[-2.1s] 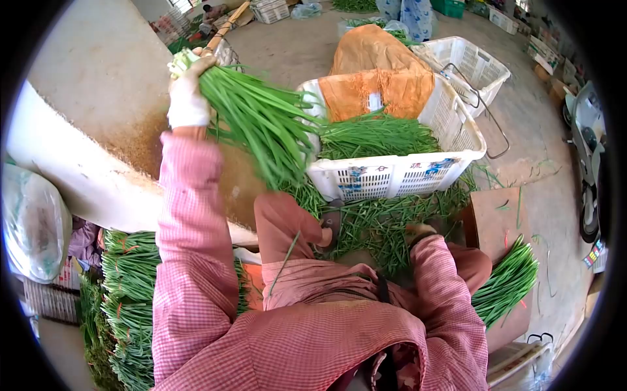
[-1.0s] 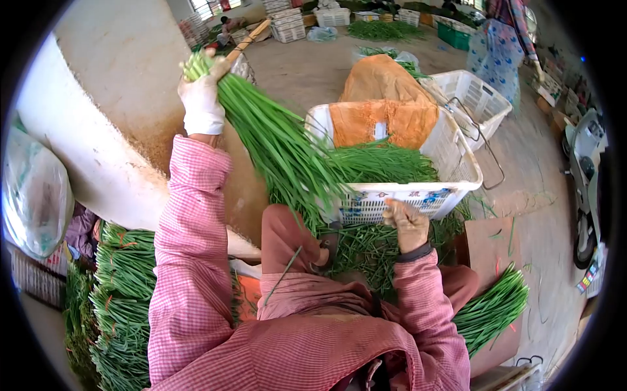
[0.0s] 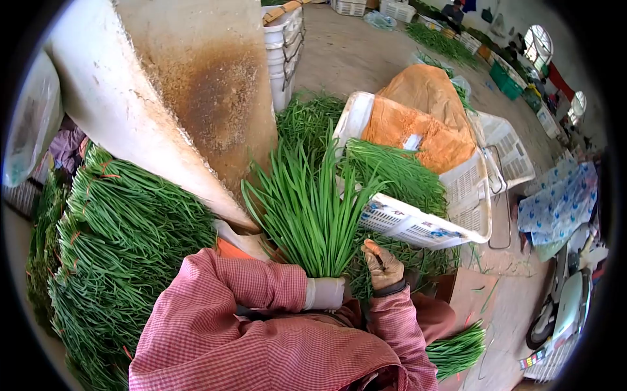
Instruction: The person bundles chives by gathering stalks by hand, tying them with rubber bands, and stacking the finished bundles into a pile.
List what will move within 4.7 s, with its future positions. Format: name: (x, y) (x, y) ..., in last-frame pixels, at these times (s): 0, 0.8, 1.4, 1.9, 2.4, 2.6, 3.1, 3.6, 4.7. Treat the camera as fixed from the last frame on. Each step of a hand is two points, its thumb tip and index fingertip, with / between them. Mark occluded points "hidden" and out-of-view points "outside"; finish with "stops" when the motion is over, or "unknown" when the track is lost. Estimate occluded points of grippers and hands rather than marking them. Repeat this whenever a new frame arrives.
handful of green chives: (315, 227) (342, 158) (340, 159) (339, 246) (364, 243) (410, 266) (469, 353) (461, 348) hidden
large bundle of green chives: (453, 354) (453, 354) (453, 354) (453, 354) (453, 354) (453, 354) (453, 354) (453, 354) (461, 342)
left hand: (329, 303)/(326, 300) (313, 138)/(321, 102) (340, 211)/(346, 173) (312, 286)/(330, 270) (346, 281)/(356, 274) (388, 296)/(398, 286) (424, 368)/(453, 339) (477, 344)/(473, 322) (481, 264)/(483, 252)
right hand: (366, 257)/(370, 243) (342, 193)/(367, 148) (327, 141)/(352, 124) (443, 210)/(446, 199) (426, 272)/(449, 265) (417, 286)/(433, 268) (482, 345)/(484, 340) (462, 343)/(473, 358) (468, 341)/(479, 348)

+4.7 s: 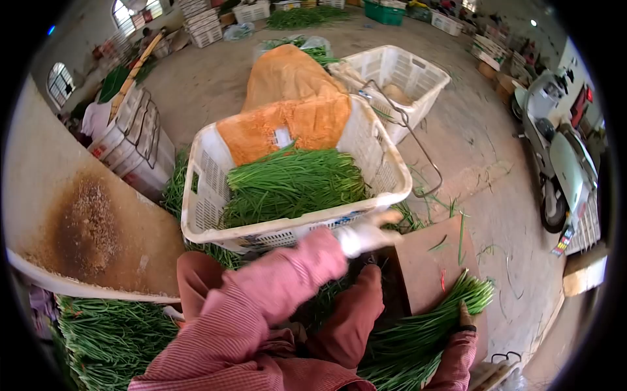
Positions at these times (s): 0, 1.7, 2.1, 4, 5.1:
handful of green chives: hidden (244, 173) (250, 166) (140, 200) (186, 330)
large bundle of green chives: (431, 332) hidden hidden hidden (405, 364)
left hand: (396, 241)/(397, 219) (196, 182)/(185, 165) (252, 169)/(247, 159) (169, 197)/(180, 174) (156, 342)/(157, 329)
right hand: (464, 300)/(484, 297) (248, 166)/(245, 158) (247, 162)/(246, 149) (102, 199)/(103, 173) (257, 265)/(246, 275)

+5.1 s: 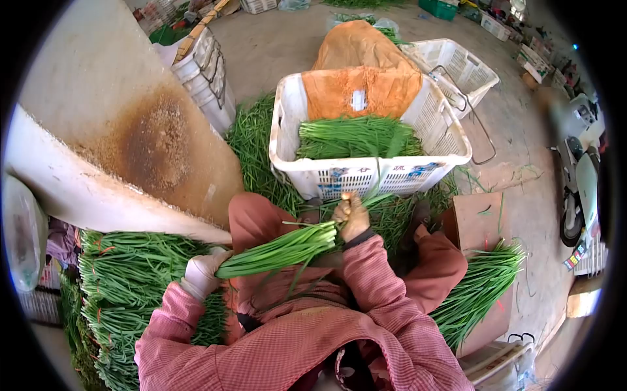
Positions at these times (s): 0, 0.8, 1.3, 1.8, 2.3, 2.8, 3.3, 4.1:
handful of green chives: (266, 256) (266, 262) (263, 263) (258, 273) (263, 271) (258, 275) (259, 275) (300, 272)
left hand: (225, 270)/(232, 253) (240, 287)/(238, 268) (248, 292)/(245, 276) (216, 293)/(229, 273) (233, 292)/(234, 273) (247, 318)/(255, 304) (261, 310)/(265, 293) (257, 313)/(261, 271)
right hand: (358, 190)/(346, 198) (311, 238)/(312, 232) (346, 221)/(349, 209) (334, 242)/(346, 205) (322, 245)/(318, 250) (329, 212)/(325, 212) (343, 206)/(355, 198) (346, 211)/(317, 210)

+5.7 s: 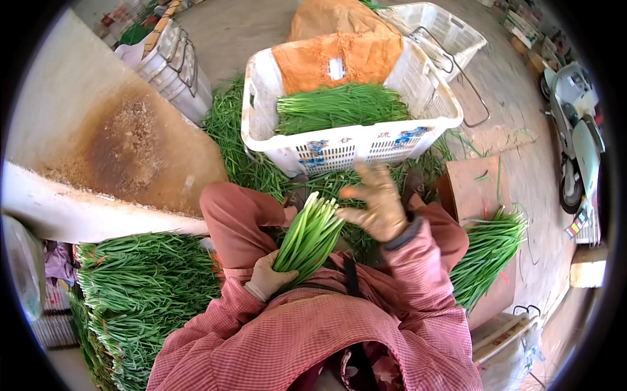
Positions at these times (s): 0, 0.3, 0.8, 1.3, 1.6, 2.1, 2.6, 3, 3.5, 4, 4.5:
handful of green chives: (299, 254) (290, 256) (296, 263) (296, 252) (214, 123) (256, 174) (321, 206) (535, 239) (511, 277) hidden hidden
left hand: (297, 272)/(295, 253) (291, 274)/(294, 252) (308, 244)/(316, 214) (329, 222)/(331, 212) (128, 82)/(125, 79) (202, 127)/(195, 114) (299, 126)/(293, 99) (414, 75)/(442, 85) (524, 228)/(505, 205) (502, 249)/(496, 209) (487, 248)/(491, 218)
right hand: (346, 204)/(355, 192) (372, 200)/(371, 179) (313, 220)/(307, 207) (317, 188)/(324, 144) (343, 224)/(343, 212) (321, 216)/(384, 131) (312, 218)/(325, 196) (526, 243)/(526, 222) (513, 264)/(514, 264) (515, 260)/(523, 263) (496, 235)/(509, 241)

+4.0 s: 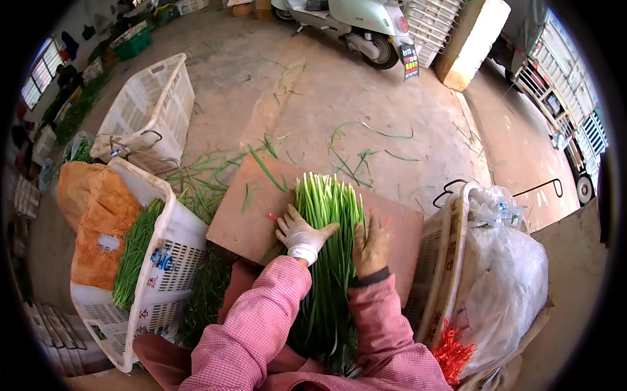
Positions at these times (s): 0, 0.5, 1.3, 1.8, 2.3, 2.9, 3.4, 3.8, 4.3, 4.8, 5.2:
large bundle of green chives: (331, 249) (319, 254) (332, 261) (322, 260) (322, 260) (327, 263) (326, 264) (324, 266) (327, 263) (320, 273) (312, 273)
red tie band: (273, 217) (273, 217) (373, 208) (351, 210) (349, 209) (284, 223) (290, 223) (292, 223) (321, 229) (320, 241) (313, 245)
left hand: (335, 227)/(286, 207) (322, 242)/(288, 223) (333, 246)/(283, 225) (273, 233)/(262, 233) (284, 221)/(281, 219) (290, 221)/(291, 225) (297, 223)/(299, 221) (297, 228)/(295, 223) (298, 228)/(294, 223) (303, 239)/(294, 231) (300, 247)/(298, 244)
right hand: (354, 227)/(370, 211) (315, 223)/(339, 203) (370, 212)/(370, 215) (353, 215)/(349, 212) (350, 217)/(348, 213) (309, 234)/(299, 233) (302, 224)/(303, 223) (300, 225)/(300, 223) (316, 183)/(321, 161) (330, 232)/(322, 230) (301, 257)/(339, 230)

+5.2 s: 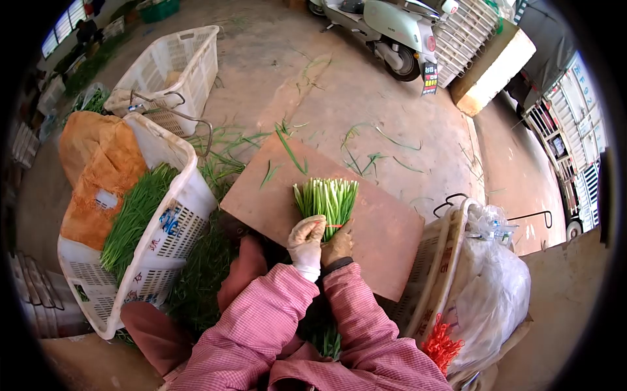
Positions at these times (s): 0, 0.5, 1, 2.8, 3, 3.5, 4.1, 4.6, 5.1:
large bundle of green chives: (323, 254) (327, 255) (332, 257) (317, 216) (328, 207) (329, 220) (340, 222) (342, 218) (336, 213)
red tie band: (333, 226) (330, 224) (345, 224) (288, 216) (286, 208) (292, 228) (297, 237) (290, 209) hidden
left hand: (322, 225)/(321, 222) (329, 213)/(294, 199) (338, 216)/(324, 204) (322, 271)/(321, 256) (281, 240)/(281, 200) (280, 254)/(282, 209) (291, 249)/(289, 212) (289, 255)/(283, 228) (285, 226)/(283, 220)
right hand: (313, 238)/(352, 218) (333, 228)/(330, 222) (353, 229)/(346, 226) (289, 206)/(286, 207) (295, 236)/(286, 223) (296, 240)/(293, 245) (301, 250)/(298, 256) (298, 198)/(283, 210) (302, 176)/(300, 186)

